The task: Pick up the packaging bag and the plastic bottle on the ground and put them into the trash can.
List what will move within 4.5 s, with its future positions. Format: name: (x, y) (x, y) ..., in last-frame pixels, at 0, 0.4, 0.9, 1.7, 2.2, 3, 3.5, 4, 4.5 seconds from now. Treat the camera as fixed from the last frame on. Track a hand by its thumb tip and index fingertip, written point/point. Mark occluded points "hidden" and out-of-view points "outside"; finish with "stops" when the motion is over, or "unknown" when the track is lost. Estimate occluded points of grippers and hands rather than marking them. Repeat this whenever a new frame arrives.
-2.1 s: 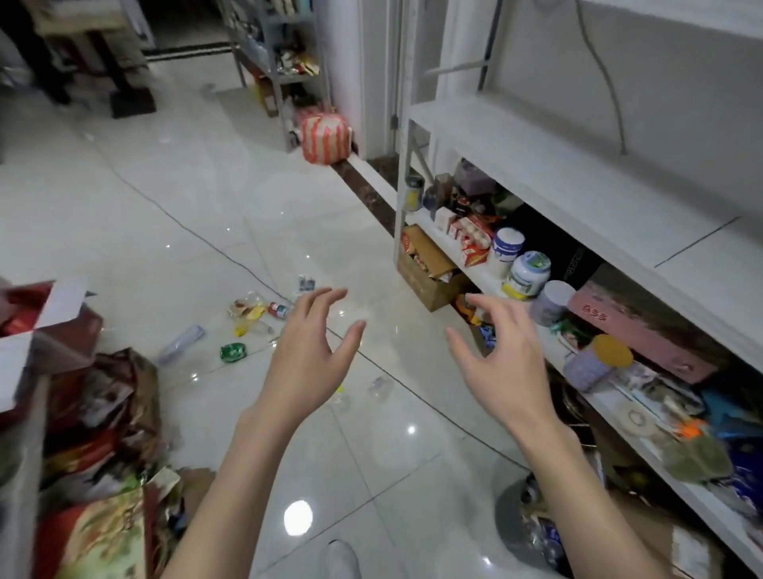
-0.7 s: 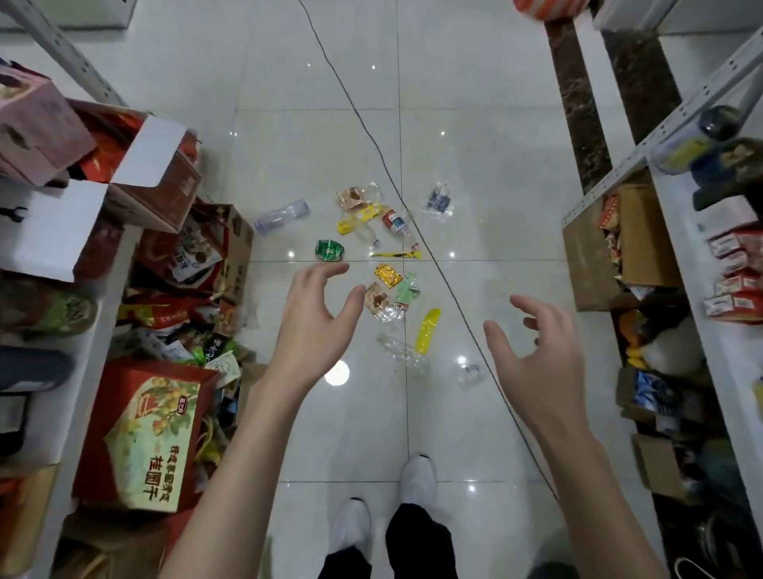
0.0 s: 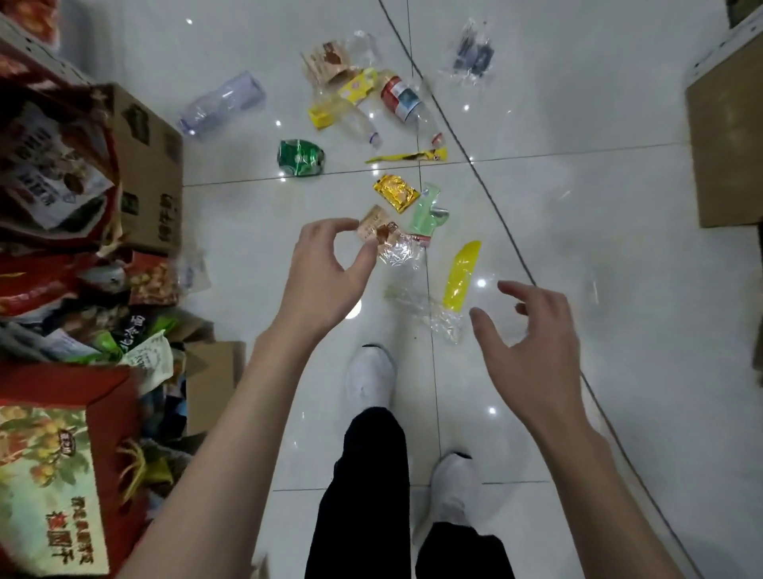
brown and clear snack bag: (386, 235) (386, 235) (386, 235) (391, 240) (394, 233) (637, 141) outside outside outside
clear bottle with yellow neck ring: (426, 312) (426, 312) (426, 312) (424, 304) (434, 286) (650, 264) outside outside outside
left hand: (372, 239)/(360, 220) (376, 242)/(367, 229) (374, 229)/(357, 213) (370, 237)/(360, 226) (374, 232)/(374, 234) outside unknown
right hand: (476, 312)/(497, 281) (424, 302)/(437, 285) (393, 295)/(406, 280) (397, 299)/(411, 283) (409, 283)/(425, 268) outside unknown

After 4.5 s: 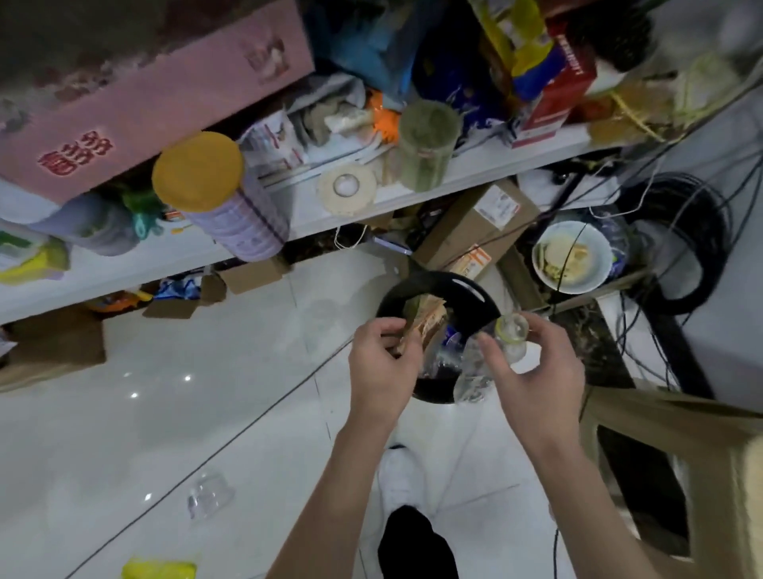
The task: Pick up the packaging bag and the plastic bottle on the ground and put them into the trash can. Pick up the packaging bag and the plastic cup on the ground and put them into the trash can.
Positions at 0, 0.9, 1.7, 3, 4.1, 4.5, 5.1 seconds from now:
brown and clear snack bag: (426, 322) (411, 311) stops
clear bottle with yellow neck ring: (489, 358) (426, 324) stops
flat yellow wrapper: (159, 569) (159, 569) (159, 569) (159, 569) (177, 554) (136, 541) (49, 473)
clear plastic cup with blue print: (210, 495) (210, 495) (210, 495) (210, 495) (204, 492) (169, 496) (120, 459)
left hand: (413, 332)/(404, 322) (343, 314)/(340, 303) (56, 532)/(50, 521) outside (171, 568)/(151, 564) (121, 567)/(100, 558) outside
right hand: (481, 336)/(510, 317) (441, 301)/(469, 272) (174, 459)/(183, 408) (172, 547)/(175, 513) (193, 519)/(209, 473) (154, 526)/(171, 476) (85, 500)/(131, 431)

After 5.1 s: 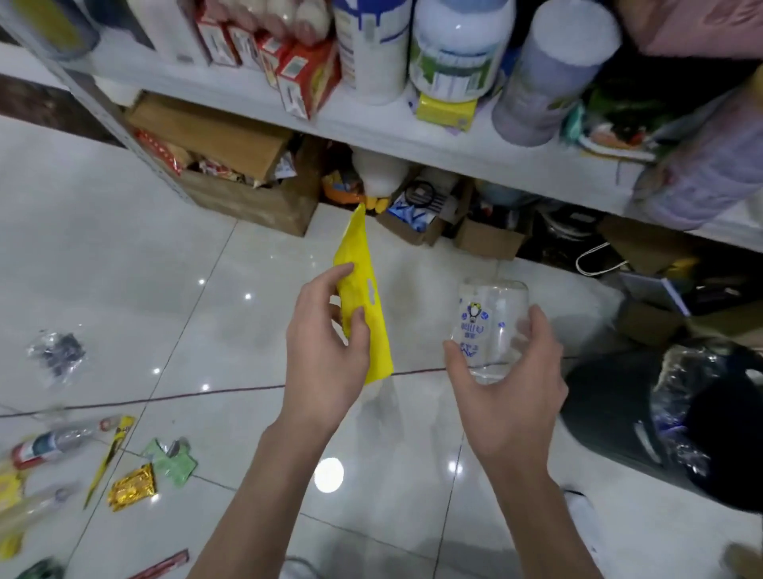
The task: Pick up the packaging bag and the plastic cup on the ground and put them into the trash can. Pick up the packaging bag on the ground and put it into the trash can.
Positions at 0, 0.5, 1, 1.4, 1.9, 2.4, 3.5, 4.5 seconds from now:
flat yellow wrapper: (364, 296) (594, 312) (694, 379) (678, 370) stops
clear plastic cup with blue print: (490, 327) outside outside outside hidden hidden hidden hidden
left hand: (357, 312)/(350, 266) (656, 320)/(665, 272) outside (733, 359)/(727, 332) (691, 336)/(676, 305) (339, 427)/(325, 389) outside (140, 487)/(112, 496)
right hand: (448, 344)/(528, 307) (743, 390)/outside outside outside outside (495, 392)/(561, 320) (99, 532)/(120, 468) (176, 475)/(189, 449)

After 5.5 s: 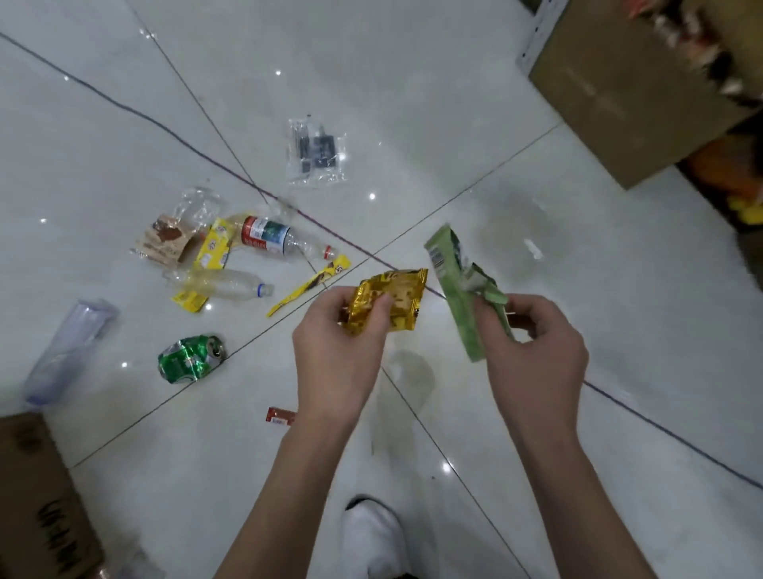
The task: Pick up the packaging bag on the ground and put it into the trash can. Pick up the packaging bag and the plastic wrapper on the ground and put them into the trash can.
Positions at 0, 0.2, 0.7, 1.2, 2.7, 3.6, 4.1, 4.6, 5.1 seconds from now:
gold foil wrapper: (389, 301) (566, 263) hidden hidden hidden hidden hidden hidden hidden
light green torn wrapper: (463, 290) (694, 260) hidden hidden hidden hidden hidden hidden hidden
left hand: (384, 293)/(376, 306) (579, 247)/(559, 264) unknown
right hand: (479, 295)/(486, 303) (755, 269)/(748, 290) unknown

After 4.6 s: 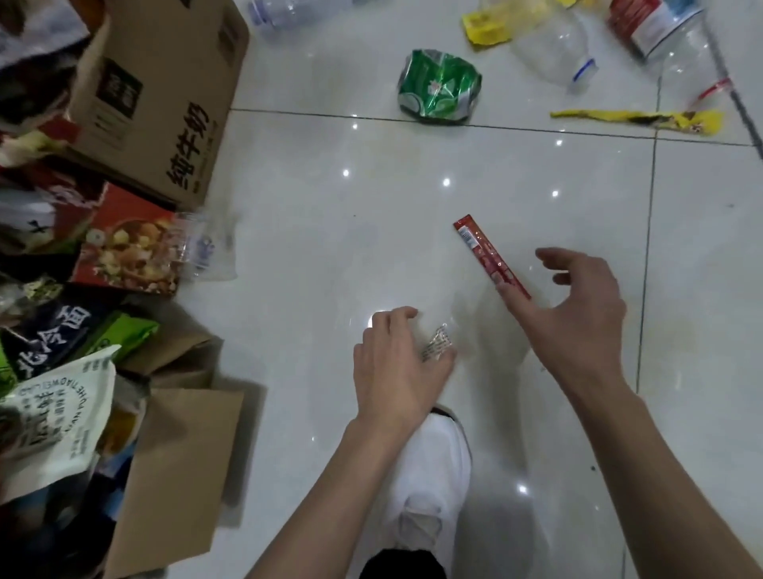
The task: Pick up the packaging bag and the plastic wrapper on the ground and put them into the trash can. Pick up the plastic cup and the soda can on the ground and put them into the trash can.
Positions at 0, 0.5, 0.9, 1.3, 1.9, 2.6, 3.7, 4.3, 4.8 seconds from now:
red stick sachet: (490, 258) (490, 258) (480, 248) (488, 231) outside hidden hidden hidden hidden
small clear plastic wrapper: (439, 341) (439, 341) (412, 317) (420, 290) hidden hidden hidden hidden hidden
left hand: (453, 344)/(415, 309) (432, 338)/(419, 320) (418, 314)/(410, 314) (419, 289)/(414, 285) unknown
right hand: (498, 286)/(534, 253) (480, 266)/(509, 242) (485, 266)/(491, 254) (494, 246)/(499, 240) unknown

